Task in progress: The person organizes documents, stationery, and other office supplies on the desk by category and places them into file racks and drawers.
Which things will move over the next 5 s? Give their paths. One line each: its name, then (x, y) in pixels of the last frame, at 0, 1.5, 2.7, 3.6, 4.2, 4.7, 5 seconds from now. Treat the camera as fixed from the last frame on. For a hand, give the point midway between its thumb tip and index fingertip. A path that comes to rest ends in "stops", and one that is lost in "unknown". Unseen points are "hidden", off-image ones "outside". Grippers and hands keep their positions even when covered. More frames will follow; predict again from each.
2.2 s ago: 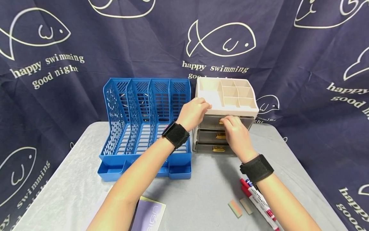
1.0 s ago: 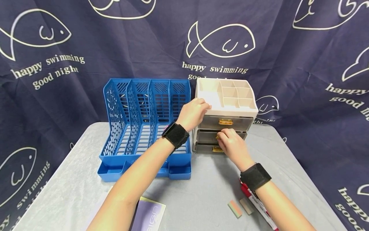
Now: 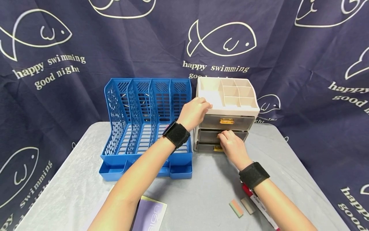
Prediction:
translucent gray drawer with gold handle: (221, 136) (222, 139) (223, 143) (223, 148) stops
right hand: (220, 138) (220, 142) (220, 153) (221, 159) (226, 162) (245, 167) (252, 179)

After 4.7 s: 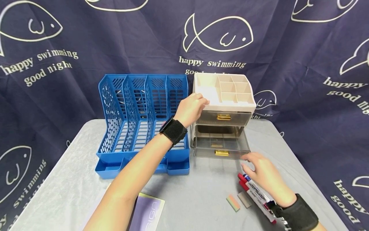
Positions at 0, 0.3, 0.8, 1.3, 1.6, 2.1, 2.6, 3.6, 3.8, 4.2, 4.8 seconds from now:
white marker with blue cap: (259, 192) (259, 192) (259, 192) (260, 192) (259, 193) (262, 189) (267, 178) (251, 152) (243, 144) (229, 139) (220, 139)
right hand: (242, 163) (249, 175) (257, 187) (258, 193) (256, 194) (259, 190) (264, 180) (247, 153) (241, 147) (226, 140) (217, 142)

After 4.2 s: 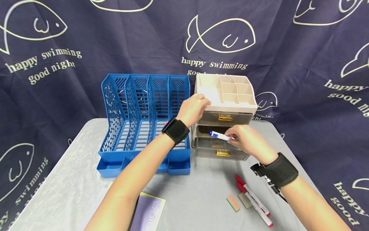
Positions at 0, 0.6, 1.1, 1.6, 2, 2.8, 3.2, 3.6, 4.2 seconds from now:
white marker with blue cap: (230, 139) (221, 140) (221, 145) stops
right hand: (228, 140) (219, 142) (219, 146) (218, 147) (220, 147) (239, 144) (245, 154) (251, 160) (252, 174)

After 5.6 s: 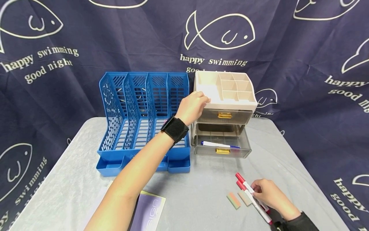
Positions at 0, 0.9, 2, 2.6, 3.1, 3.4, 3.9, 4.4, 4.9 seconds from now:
white marker with red cap: (253, 192) (259, 184) (253, 164) (240, 151) (230, 145) (224, 141) (221, 138) (220, 141) (221, 142)
right hand: (252, 195) (258, 188) (252, 166) (241, 154) (231, 146) (225, 143) (221, 140) (220, 142) (221, 143)

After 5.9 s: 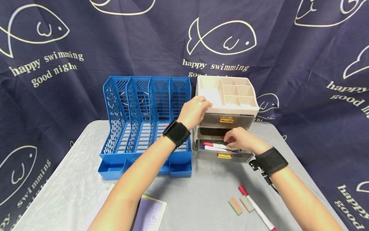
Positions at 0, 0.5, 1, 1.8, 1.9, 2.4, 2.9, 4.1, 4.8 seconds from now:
white marker with red cap: (257, 208) (257, 208) (257, 208) (257, 208) (257, 208) (257, 208) (256, 207) (256, 207) (261, 196)
right hand: (227, 145) (229, 147) (234, 153) (246, 172) (246, 177) (250, 193) (252, 204) (255, 211) (260, 201)

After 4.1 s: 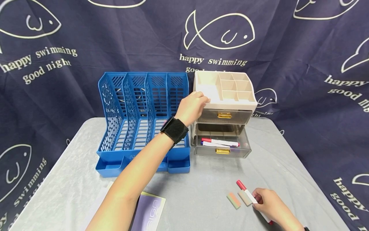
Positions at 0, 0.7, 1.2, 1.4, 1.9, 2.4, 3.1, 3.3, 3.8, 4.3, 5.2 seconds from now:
white marker with red cap: (254, 201) (260, 191) (250, 183) (245, 180) (237, 171) (234, 153) (228, 138) (226, 136) (223, 135) (221, 137) (221, 139)
right hand: (253, 206) (258, 196) (250, 186) (245, 183) (236, 174) (233, 155) (228, 140) (226, 138) (223, 136) (221, 138) (222, 140)

